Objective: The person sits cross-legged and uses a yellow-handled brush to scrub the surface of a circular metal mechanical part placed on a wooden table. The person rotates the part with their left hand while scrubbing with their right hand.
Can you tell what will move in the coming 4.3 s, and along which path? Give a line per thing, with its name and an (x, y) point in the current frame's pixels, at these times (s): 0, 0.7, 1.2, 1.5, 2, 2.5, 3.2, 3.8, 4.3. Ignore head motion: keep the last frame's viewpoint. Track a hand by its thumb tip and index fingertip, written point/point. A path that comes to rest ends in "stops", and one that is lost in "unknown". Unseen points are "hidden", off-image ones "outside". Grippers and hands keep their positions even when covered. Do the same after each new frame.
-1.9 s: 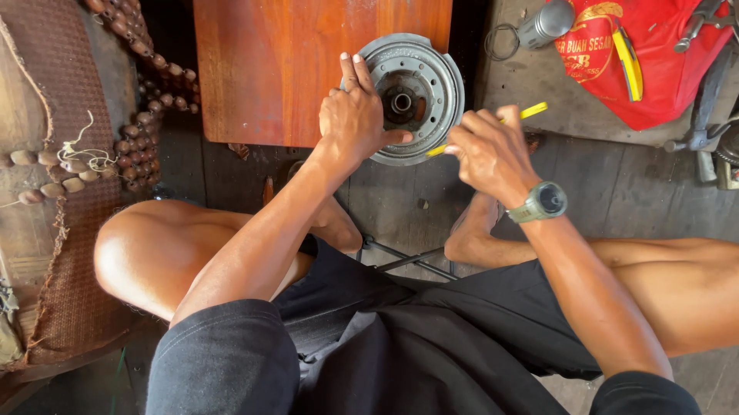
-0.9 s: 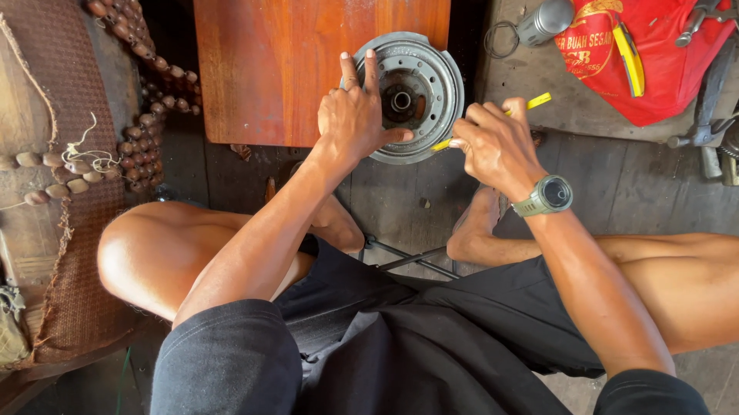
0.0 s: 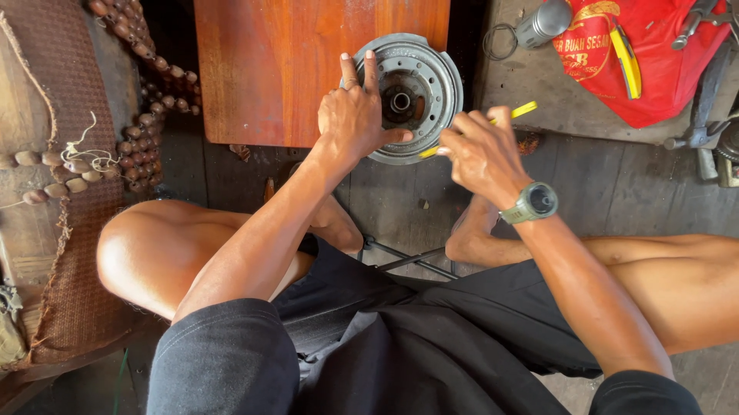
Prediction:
yellow-handled brush: (478, 130) (487, 123) (470, 134) (464, 138) (482, 127) (498, 115) (493, 116) (480, 121) (487, 118)
left hand: (414, 137)/(367, 51) (419, 132)/(357, 59) (419, 134)/(356, 60) (418, 133)/(356, 58) (418, 131)/(352, 63) (408, 130)/(344, 49) (406, 132)/(349, 50) stops
right hand: (459, 142)/(455, 153) (465, 138)/(461, 148) (455, 142)/(450, 156) (437, 144)/(443, 159) (460, 140)/(457, 148) (468, 125)/(471, 137) (471, 127)/(466, 139) (465, 133)/(459, 144) (453, 132)/(457, 135)

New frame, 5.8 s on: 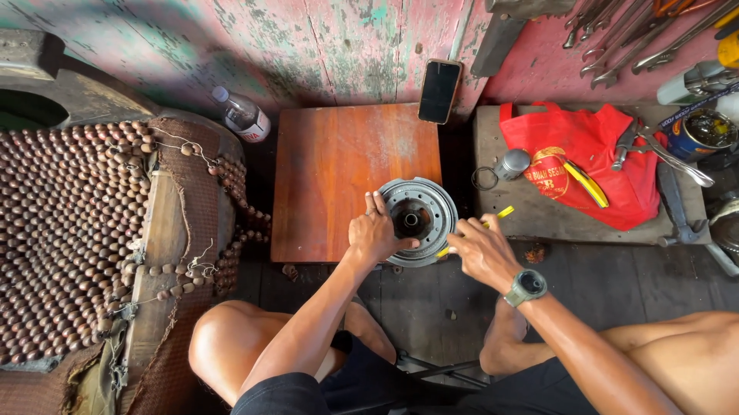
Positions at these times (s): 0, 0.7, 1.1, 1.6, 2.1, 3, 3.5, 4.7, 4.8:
yellow-handled brush: (476, 232) (483, 231) (479, 232) (465, 244) (471, 241) (484, 256) (490, 252) (478, 271) (478, 268)
right hand: (458, 245)/(455, 249) (457, 244)/(462, 247) (453, 245)/(458, 247) (440, 255)/(445, 259) (447, 252)/(450, 254) (457, 254)/(461, 258) (462, 248)/(468, 249) (465, 255)/(466, 254) (464, 254)/(466, 253)

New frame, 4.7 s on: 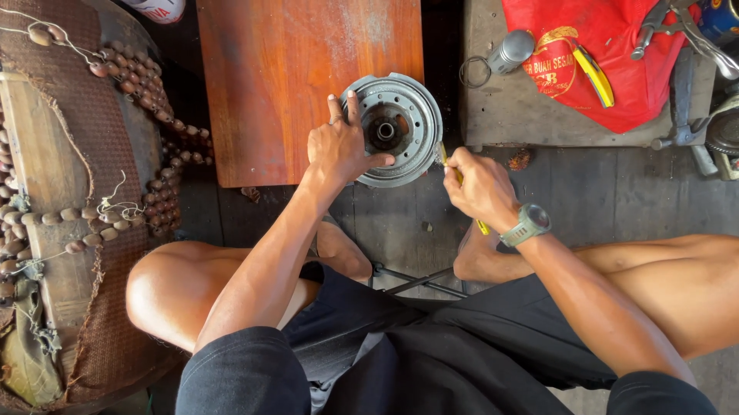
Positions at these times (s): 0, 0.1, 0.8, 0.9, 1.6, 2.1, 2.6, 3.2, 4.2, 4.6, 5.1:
yellow-handled brush: (464, 189) (464, 186) (458, 192) (461, 180) (497, 155) (487, 141) (476, 144) (479, 143) (476, 147) (481, 155) (475, 157)
left hand: (394, 164)/(349, 94) (394, 163)/(350, 95) (393, 164)/(349, 94) (393, 165)/(350, 95) (399, 175)/(360, 86) (387, 171)/(367, 81) (388, 171)/(368, 82) (388, 173)/(368, 82) (387, 172)/(367, 83) (388, 181)/(372, 87) (396, 172)/(379, 78)
right hand: (450, 172)/(452, 170) (450, 170)/(452, 169) (448, 170)/(449, 171) (448, 161)/(450, 163) (470, 152)/(471, 141) (461, 152)/(464, 155) (452, 156)/(458, 167) (453, 156)/(456, 168) (453, 158)/(452, 165) (448, 167)/(448, 175) (449, 166)/(450, 174)

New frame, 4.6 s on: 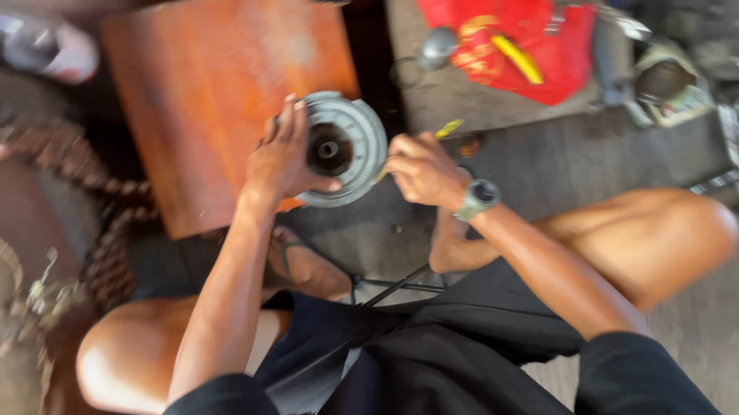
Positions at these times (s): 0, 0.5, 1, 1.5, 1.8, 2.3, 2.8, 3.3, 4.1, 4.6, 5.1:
yellow-handled brush: (418, 150) (415, 151) (406, 145) (403, 143) (403, 150) (406, 153) (406, 151) (405, 154) (403, 157) (410, 152) (399, 160)
left hand: (338, 193)/(300, 104) (343, 183)/(304, 94) (332, 189)/(290, 104) (329, 181)/(286, 101) (334, 180)/(290, 100) (336, 181)/(289, 101) (340, 180)/(284, 104) (345, 174)/(278, 109) (347, 172)/(276, 112) stops
right hand: (390, 168)/(392, 175) (394, 166)/(396, 173) (385, 167)/(385, 172) (387, 160)/(386, 168) (383, 167)/(384, 173) (389, 170)/(385, 176) (389, 169)/(384, 174) (388, 171)/(384, 177) (386, 175)/(382, 180) (390, 169)/(386, 173) (381, 177)/(376, 183)

